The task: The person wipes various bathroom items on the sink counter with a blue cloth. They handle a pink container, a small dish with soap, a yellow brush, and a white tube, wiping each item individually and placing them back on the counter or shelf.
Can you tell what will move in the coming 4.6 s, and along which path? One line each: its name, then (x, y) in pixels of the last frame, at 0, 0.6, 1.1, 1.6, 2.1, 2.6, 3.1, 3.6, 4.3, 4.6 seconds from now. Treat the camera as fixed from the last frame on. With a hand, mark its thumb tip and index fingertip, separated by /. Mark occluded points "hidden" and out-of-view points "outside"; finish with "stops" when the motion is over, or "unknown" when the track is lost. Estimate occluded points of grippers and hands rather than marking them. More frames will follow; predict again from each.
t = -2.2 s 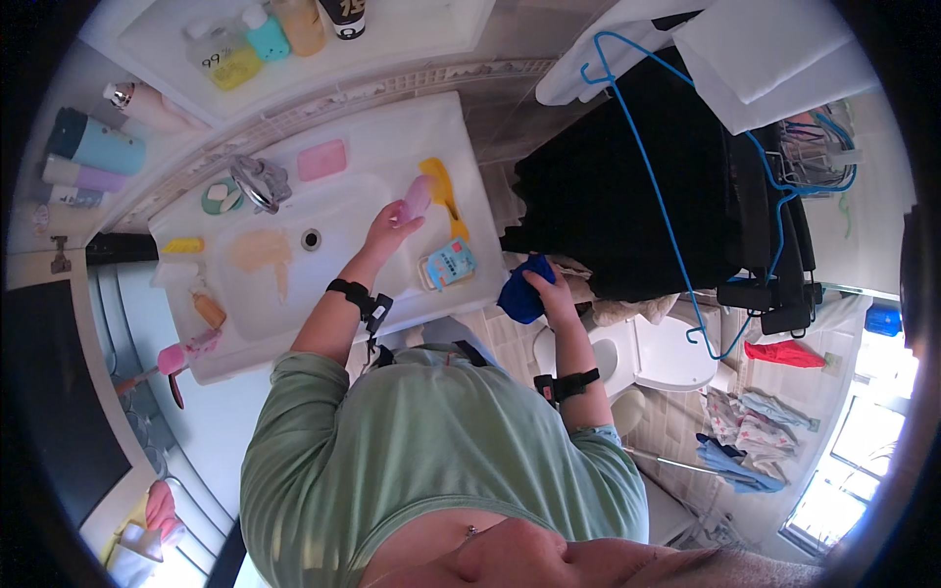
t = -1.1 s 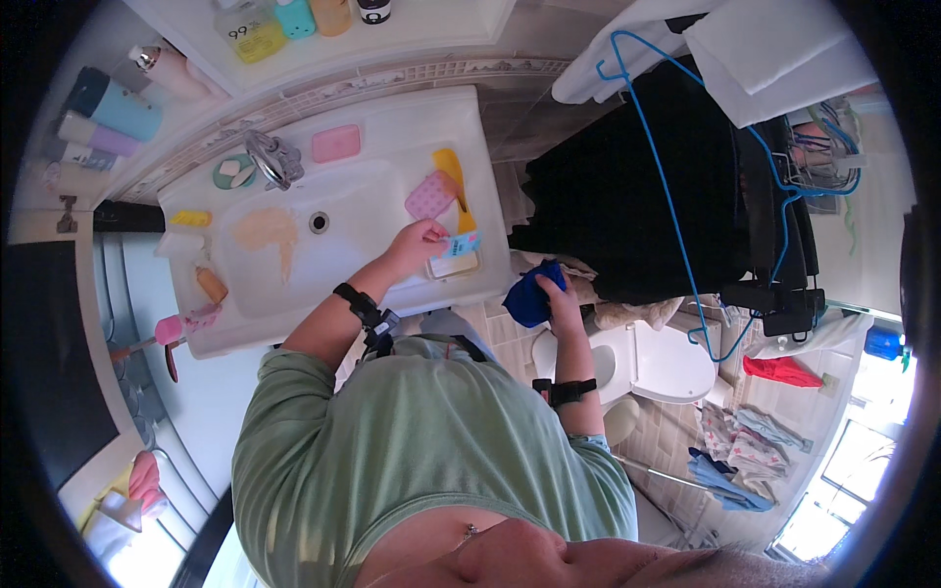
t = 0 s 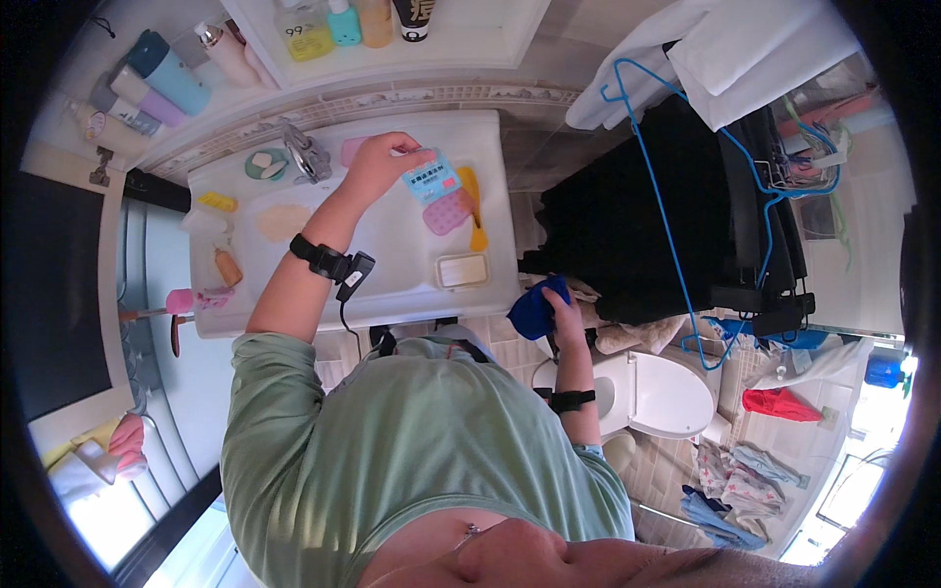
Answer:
pink dotted soap box lid: (448, 212) (448, 212) (448, 212) (448, 212) (448, 203) (411, 201) (297, 230) (279, 279) (272, 247) (295, 241)
blue cloth: (537, 309) (535, 306) (540, 310) (538, 310) (545, 306) (539, 275) (350, 230) (365, 230) (306, 256) (314, 247)
light blue sachet: (431, 179) (433, 188) (454, 219) (462, 236) stops
left hand: (426, 157)/(419, 158) (419, 166)/(418, 170) (440, 215)/(441, 215) (440, 241)/(435, 242) (448, 222)/(418, 216) (404, 211)/(406, 207) (308, 212)/(354, 203) (315, 239)/(350, 232) (286, 220)/(340, 222) (302, 231)/(338, 226)
right hand: (545, 289)/(549, 280) (543, 287)/(548, 275) (548, 292)/(553, 285) (545, 293)/(550, 286) (553, 293)/(559, 276) (550, 261)/(557, 234) (339, 239)/(349, 204) (361, 206)/(372, 180) (305, 269)/(296, 232) (314, 256)/(305, 217)

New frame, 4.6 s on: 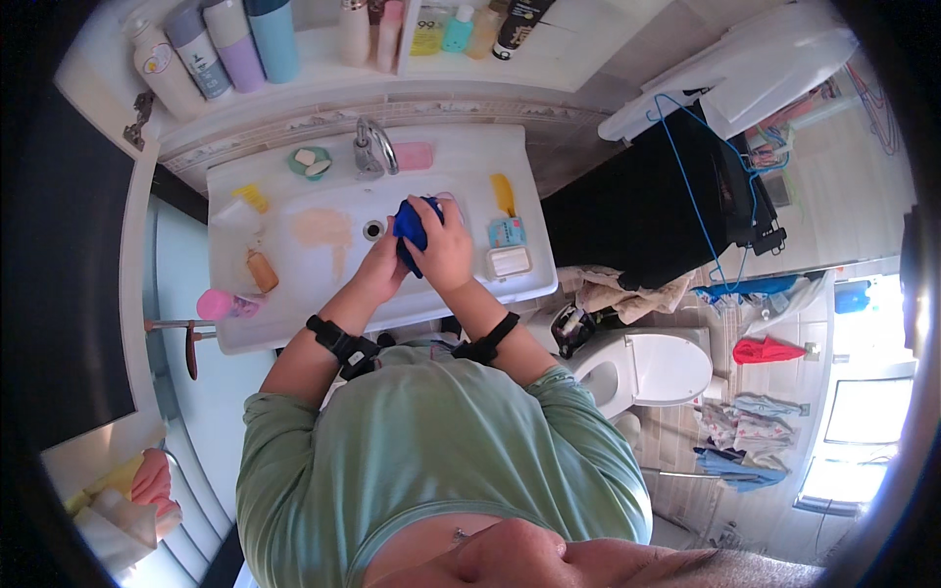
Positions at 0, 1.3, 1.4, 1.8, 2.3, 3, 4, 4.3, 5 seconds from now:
pink dotted soap box lid: (440, 209) hidden hidden (453, 259) (442, 246) (452, 246) (500, 255) (513, 262) (510, 265)
blue cloth: (415, 229) (452, 233) (451, 229) (477, 227) (473, 211) (466, 252) (586, 314) (591, 324) (591, 298)
left hand: (390, 218)/(419, 216) (409, 223)/(442, 231) (407, 221)/(438, 225) (413, 241)/(445, 240) (408, 230)/(435, 221) (419, 234)/(438, 234) (475, 248)/(476, 256) (495, 258)/(495, 257) (484, 246)/(473, 243)
right hand: (408, 240)/(412, 198) (431, 263)/(437, 225) (429, 259)/(438, 220) (474, 211)/(487, 197) (502, 207)/(488, 198) (465, 255)/(446, 236) (600, 319)/(596, 313) (609, 329)/(603, 324) (609, 301)/(605, 296)

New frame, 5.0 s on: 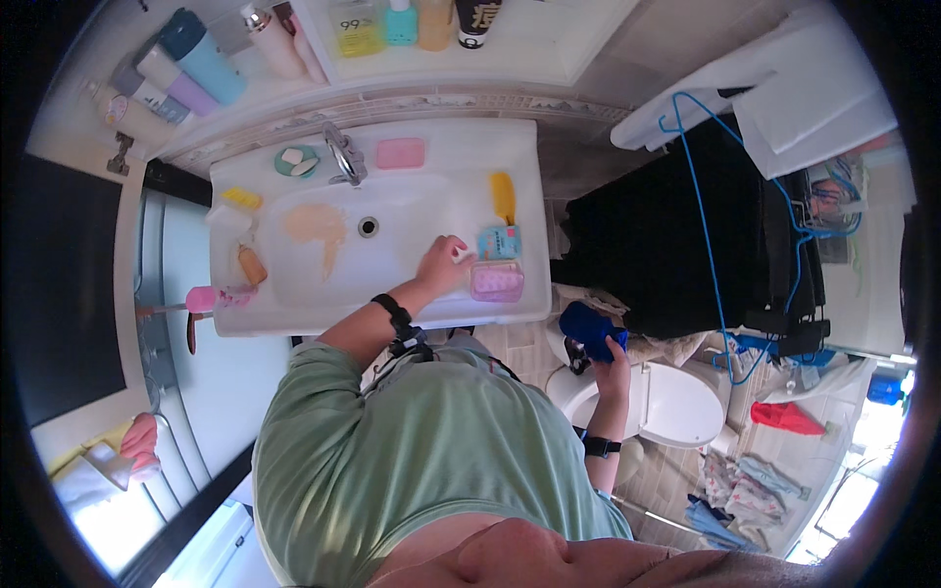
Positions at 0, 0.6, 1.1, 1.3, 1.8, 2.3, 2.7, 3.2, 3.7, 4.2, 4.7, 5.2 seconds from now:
blue cloth: (591, 329) (571, 309) (544, 327) (548, 325) (547, 332) (540, 335) (539, 333) (538, 328) (540, 332) (536, 322) (530, 307) (533, 313)
green soap dish with soap: (297, 160) (297, 160) (293, 160) (293, 159) (294, 162) (290, 163) (296, 159) (299, 160) (297, 168) (285, 186) (248, 213) (259, 195)
left hand: (473, 257)/(463, 252) (296, 173)/(294, 179) (294, 174)/(297, 175) (292, 174)/(296, 175) (284, 176)/(291, 178) (273, 172)/(282, 175) (279, 168)/(295, 168) (287, 171)/(302, 171) (284, 180)/(298, 180) (274, 199)/(291, 198) (242, 208)/(269, 209) (248, 200)/(278, 198)
right hand: (610, 338)/(609, 329) (594, 319)/(594, 307) (566, 336)/(565, 326) (569, 336)/(569, 326) (568, 345)/(568, 334) (560, 350)/(560, 340) (559, 344)/(559, 334) (556, 338)/(559, 326) (558, 345)/(559, 336) (551, 328)/(552, 318) (545, 310)/(546, 302) (550, 321)/(553, 311)

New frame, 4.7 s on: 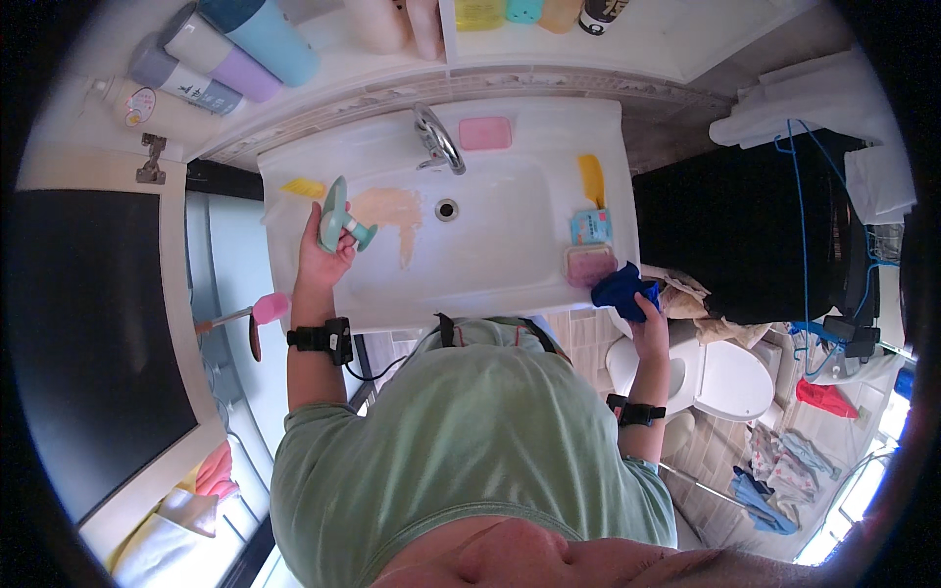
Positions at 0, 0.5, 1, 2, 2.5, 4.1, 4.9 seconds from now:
blue cloth: (623, 291) (626, 298) (627, 303) (632, 331) (627, 328) (381, 188) (419, 148)
green soap dish with soap: (340, 216) (359, 191) (354, 177) (362, 147) (359, 149) (355, 254) (357, 254)
left hand: (313, 205)/(347, 204) (324, 197)/(357, 190) (325, 196)/(352, 186) (349, 160)/(361, 156) (357, 161)/(358, 155) (345, 269)/(354, 255) (346, 270)/(356, 255)
right hand: (639, 295)/(637, 286) (644, 306)/(644, 295) (647, 311)/(646, 301) (653, 344)/(650, 333) (633, 333)/(636, 315) (389, 195)/(379, 182) (408, 160)/(416, 150)

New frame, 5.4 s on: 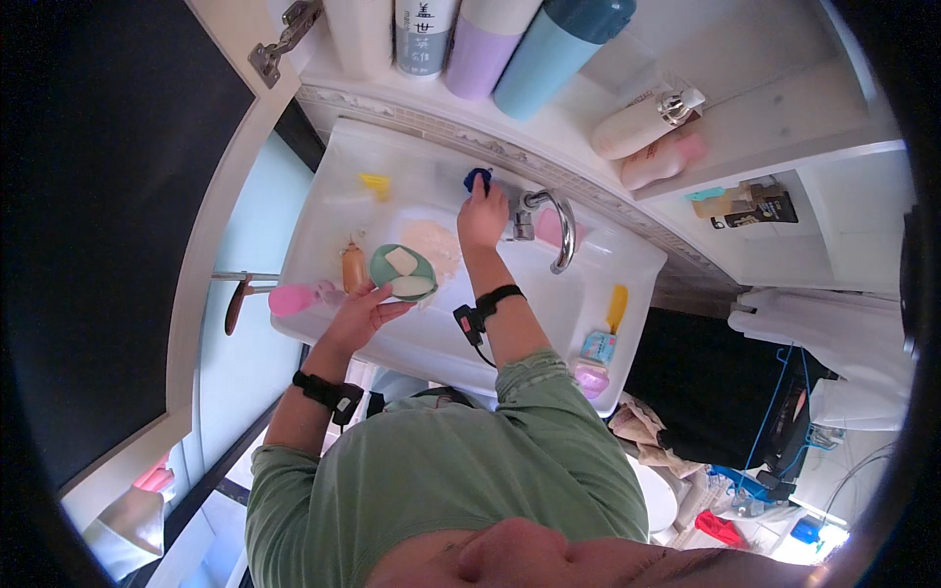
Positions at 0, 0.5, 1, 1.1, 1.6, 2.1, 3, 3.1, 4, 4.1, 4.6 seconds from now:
blue cloth: (478, 182) (465, 300) (544, 374) (551, 379) (549, 383) (549, 391) (551, 395) (550, 394) (554, 396) (557, 402) (586, 417)
green soap dish with soap: (403, 272) (432, 235) (466, 182) (468, 182) (469, 184) (470, 183) (467, 186) (469, 185) (467, 183) (469, 184) (477, 190)
left hand: (386, 284)/(398, 273) (405, 243)/(416, 234) (438, 187)/(439, 183) (439, 186)/(439, 183) (451, 209)/(444, 196) (449, 196)/(439, 178) (451, 201)/(435, 190) (451, 200)/(435, 189) (452, 198)/(434, 183) (454, 198)/(437, 185) (436, 226)/(421, 219)
right hand: (467, 204)/(472, 184) (474, 301)/(467, 297) (555, 382)/(553, 365) (561, 386)/(559, 369) (560, 390)/(558, 373) (559, 400)/(560, 383) (560, 403)/(560, 388) (560, 403)/(560, 388) (563, 406)/(563, 391) (566, 411)/(567, 396) (595, 427)/(600, 410)

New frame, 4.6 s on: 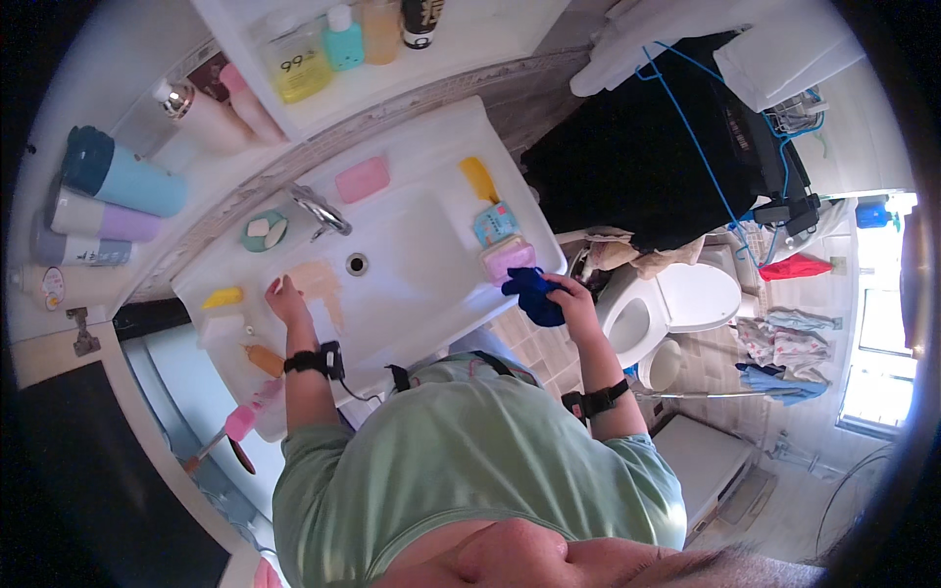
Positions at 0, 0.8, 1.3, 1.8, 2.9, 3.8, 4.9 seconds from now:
blue cloth: (534, 294) (585, 261) (584, 258) (585, 263) (583, 269) (592, 269) (584, 269)
light blue sachet: (494, 223) (494, 223) (494, 223) (494, 223) (494, 223) (492, 219) (352, 182)
left hand: (291, 269)/(281, 274) (498, 276)/(490, 247) (484, 270)/(481, 250) (509, 285)/(507, 238) (510, 284)/(497, 231) (472, 219)/(461, 221) (332, 190)/(327, 191)
right hand: (551, 296)/(542, 278) (599, 259)/(591, 244) (598, 253)/(588, 239) (598, 260)/(588, 247) (595, 264)/(586, 252) stops

